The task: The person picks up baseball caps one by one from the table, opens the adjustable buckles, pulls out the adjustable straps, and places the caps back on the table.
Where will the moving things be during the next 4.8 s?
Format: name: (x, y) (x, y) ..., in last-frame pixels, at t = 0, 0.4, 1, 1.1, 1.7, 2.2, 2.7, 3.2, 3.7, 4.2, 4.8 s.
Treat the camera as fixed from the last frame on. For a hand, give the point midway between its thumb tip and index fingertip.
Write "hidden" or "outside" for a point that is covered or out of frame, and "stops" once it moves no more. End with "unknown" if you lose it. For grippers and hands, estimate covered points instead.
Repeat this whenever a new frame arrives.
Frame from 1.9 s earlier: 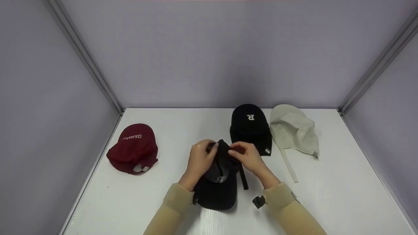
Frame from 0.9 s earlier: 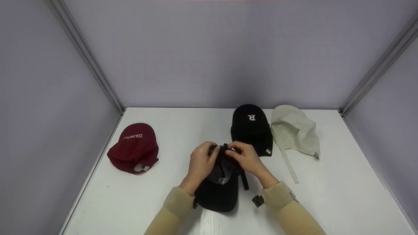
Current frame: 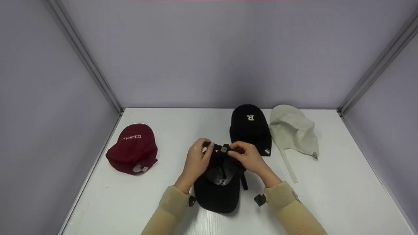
left hand: (212, 144) (213, 143) (213, 139) (213, 139) (214, 140) (217, 148) (217, 154) (216, 155) (216, 156) (213, 157) (219, 152)

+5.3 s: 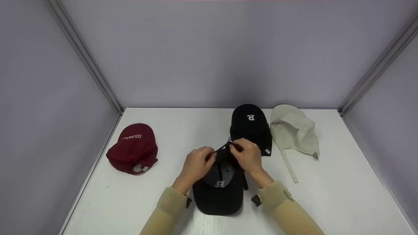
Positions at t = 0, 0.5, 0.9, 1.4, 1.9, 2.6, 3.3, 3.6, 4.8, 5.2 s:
dark navy baseball cap: (219, 180) (219, 179) (219, 179) (220, 178) (221, 179) (221, 176) (220, 174) (218, 174) (213, 136) (212, 130)
left hand: (214, 154) (210, 157) (209, 156) (201, 150) (202, 157) (197, 151) (193, 145) (193, 144) (185, 133) (187, 139)
right hand: (230, 144) (232, 143) (232, 141) (234, 140) (235, 143) (238, 147) (242, 159) (241, 162) (239, 138) (237, 136)

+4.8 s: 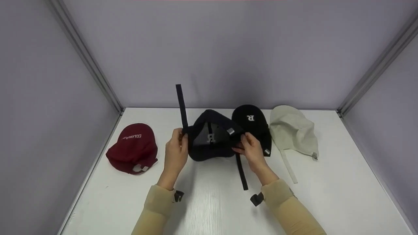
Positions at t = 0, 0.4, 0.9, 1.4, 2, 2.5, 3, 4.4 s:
dark navy baseball cap: (213, 136) (212, 130) (211, 144) (210, 150) (210, 151) (210, 150) (211, 147) (209, 134)
left hand: (186, 133) (187, 139) (189, 150) (188, 157) (193, 161) (200, 156) (204, 158) (209, 153)
right hand: (239, 138) (237, 136) (235, 143) (234, 150) (233, 156) (217, 163) (215, 170) (214, 153)

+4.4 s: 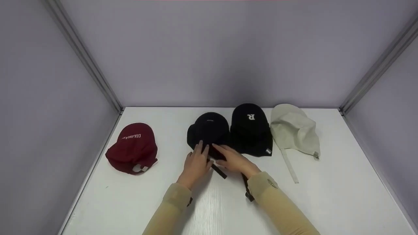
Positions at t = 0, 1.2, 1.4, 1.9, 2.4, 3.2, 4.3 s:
left hand: (209, 153) (209, 144) (212, 143) (209, 145) (201, 152) (169, 155) (131, 158)
right hand: (214, 153) (221, 153) (225, 152) (221, 150) (213, 156) (200, 159) (185, 164)

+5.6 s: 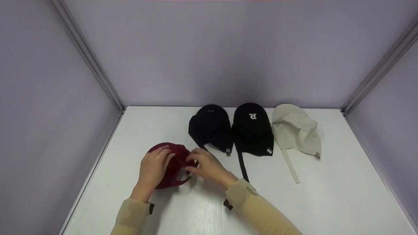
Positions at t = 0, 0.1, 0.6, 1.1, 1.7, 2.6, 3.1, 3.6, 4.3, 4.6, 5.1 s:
burgundy baseball cap: (170, 165) (170, 166) (175, 167) (182, 161) (201, 157) (215, 167) (216, 178) (215, 179) stops
left hand: (172, 154) (172, 154) (173, 149) (172, 145) (197, 153) (218, 145) (218, 143) (214, 145) (219, 148) (220, 149) (216, 145)
right hand: (185, 165) (185, 166) (192, 160) (200, 149) (214, 142) (226, 138) (232, 138) (231, 147) (227, 142) (223, 143) (225, 145)

